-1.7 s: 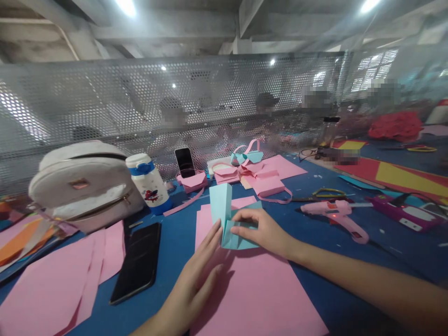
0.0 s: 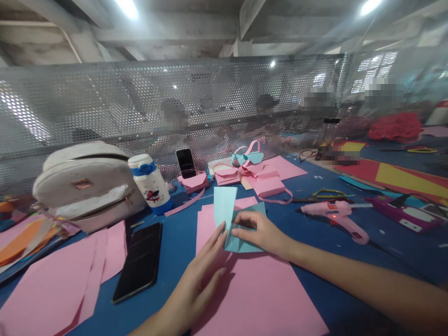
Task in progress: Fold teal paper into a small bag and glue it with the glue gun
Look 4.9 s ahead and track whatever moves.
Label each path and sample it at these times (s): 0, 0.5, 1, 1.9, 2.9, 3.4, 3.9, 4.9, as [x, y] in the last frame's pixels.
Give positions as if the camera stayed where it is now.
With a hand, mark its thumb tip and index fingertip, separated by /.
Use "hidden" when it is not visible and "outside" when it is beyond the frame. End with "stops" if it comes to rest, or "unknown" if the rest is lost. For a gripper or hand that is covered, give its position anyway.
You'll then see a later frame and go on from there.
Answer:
teal paper sheet with folds: [236, 226] [236, 227] [230, 233] [234, 238] [233, 240] [234, 238] stops
left hand: [223, 264]/[229, 231] [222, 264]/[229, 232] [223, 255]/[203, 218] [224, 258]/[200, 212] [230, 265]/[209, 215] [230, 266]/[212, 216] [230, 265]/[222, 225] [222, 260]/[207, 257]
right hand: [229, 231]/[235, 234] [228, 232]/[234, 234] [224, 239]/[229, 240] [225, 245]/[229, 242] [225, 246]/[230, 246] [226, 244]/[230, 244] [225, 243]/[228, 244] [227, 241]/[232, 242]

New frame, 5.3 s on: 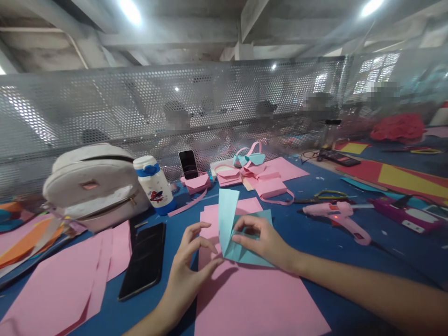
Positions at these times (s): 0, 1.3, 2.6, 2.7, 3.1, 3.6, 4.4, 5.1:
left hand: [222, 254]/[214, 258] [222, 254]/[213, 268] [227, 256]/[220, 267] [226, 256]/[219, 266] [219, 253]/[221, 259] [215, 250]/[221, 254] [219, 252]/[219, 254] [212, 247]/[217, 251]

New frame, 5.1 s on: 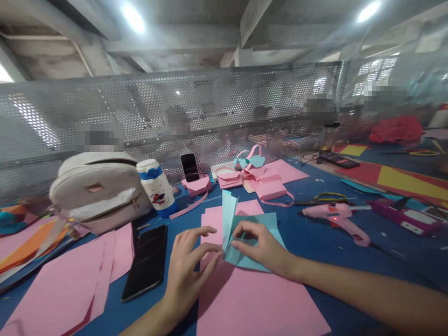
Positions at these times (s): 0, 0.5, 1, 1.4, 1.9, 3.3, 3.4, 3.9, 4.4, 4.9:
left hand: [213, 248]/[219, 252] [212, 245]/[212, 260] [226, 255]/[222, 257] [226, 254]/[222, 259] [220, 251]/[224, 254] [223, 252]/[223, 256] [223, 252]/[223, 256] [220, 253]/[219, 260] [222, 253]/[218, 257] [218, 240]/[221, 248]
right hand: [232, 242]/[234, 244] [233, 238]/[236, 240] [232, 239]/[235, 240] [231, 243]/[234, 245] [233, 237]/[235, 239] [231, 240]/[234, 242] [232, 240]/[234, 242] [234, 233]/[237, 236] stops

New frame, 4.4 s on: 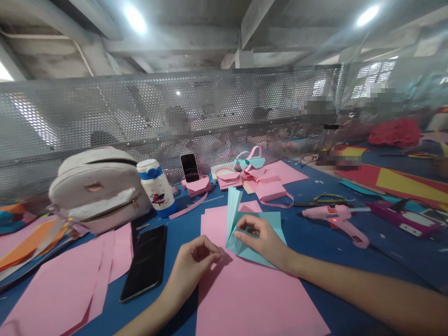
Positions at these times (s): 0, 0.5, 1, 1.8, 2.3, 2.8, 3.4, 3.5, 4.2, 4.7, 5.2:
left hand: [222, 253]/[217, 258] [218, 241]/[220, 248] [215, 237]/[219, 241] [211, 234]/[207, 250] [225, 283]/[192, 312] [195, 297]/[203, 264] [235, 248]/[229, 218] [236, 249]/[231, 219] [233, 249]/[236, 221] [234, 250]/[243, 226] [245, 261]/[217, 213]
right hand: [234, 232]/[239, 235] [235, 232]/[238, 235] [234, 233]/[238, 236] [235, 233]/[238, 235] [234, 231]/[239, 234] [232, 233]/[236, 236] [234, 238]/[237, 238] [234, 239]/[237, 239] [235, 240]/[237, 240] [235, 239]/[230, 228] [238, 240]/[232, 235]

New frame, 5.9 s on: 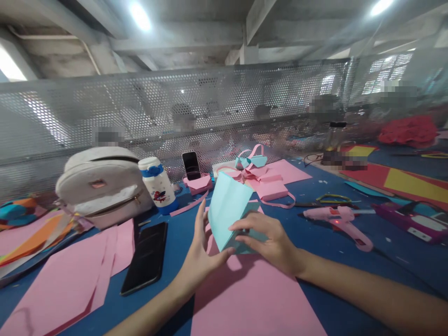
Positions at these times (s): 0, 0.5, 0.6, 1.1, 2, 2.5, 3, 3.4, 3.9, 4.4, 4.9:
left hand: [234, 243]/[205, 200] [227, 237]/[200, 198] [226, 236]/[200, 198] [226, 236]/[201, 198] [225, 235]/[206, 201] [234, 245]/[209, 202] [231, 252]/[210, 206] [231, 251]/[210, 206] [233, 251]/[211, 207] stops
right hand: [236, 238]/[230, 233] [238, 229]/[233, 230] [241, 225]/[233, 227] [242, 226]/[237, 231] [236, 232]/[234, 231] [237, 235]/[234, 237] [241, 230]/[240, 236] [240, 232]/[237, 233] [241, 230]/[237, 236] [240, 237]/[235, 238] [238, 241]/[234, 243]

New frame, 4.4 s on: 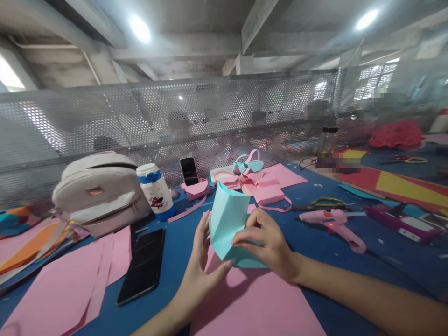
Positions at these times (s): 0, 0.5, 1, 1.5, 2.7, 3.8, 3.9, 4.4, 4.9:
teal paper sheet with folds: [235, 231] [234, 232] [233, 234] [233, 234] [236, 232] [239, 228] [241, 227] [242, 228] [252, 258]
left hand: [231, 256]/[210, 213] [232, 257]/[210, 213] [233, 258]/[211, 215] [233, 259]/[211, 216] [231, 251]/[211, 212] [222, 241]/[211, 209] [220, 238]/[213, 210] [225, 240]/[228, 225] [215, 225]/[225, 226]
right hand: [237, 241]/[232, 242] [235, 245]/[231, 247] [234, 252]/[230, 252] [232, 254]/[230, 256] [235, 233]/[234, 238] [239, 219]/[236, 210] [239, 220]/[236, 216] [230, 257]/[217, 244] [240, 218]/[230, 184]

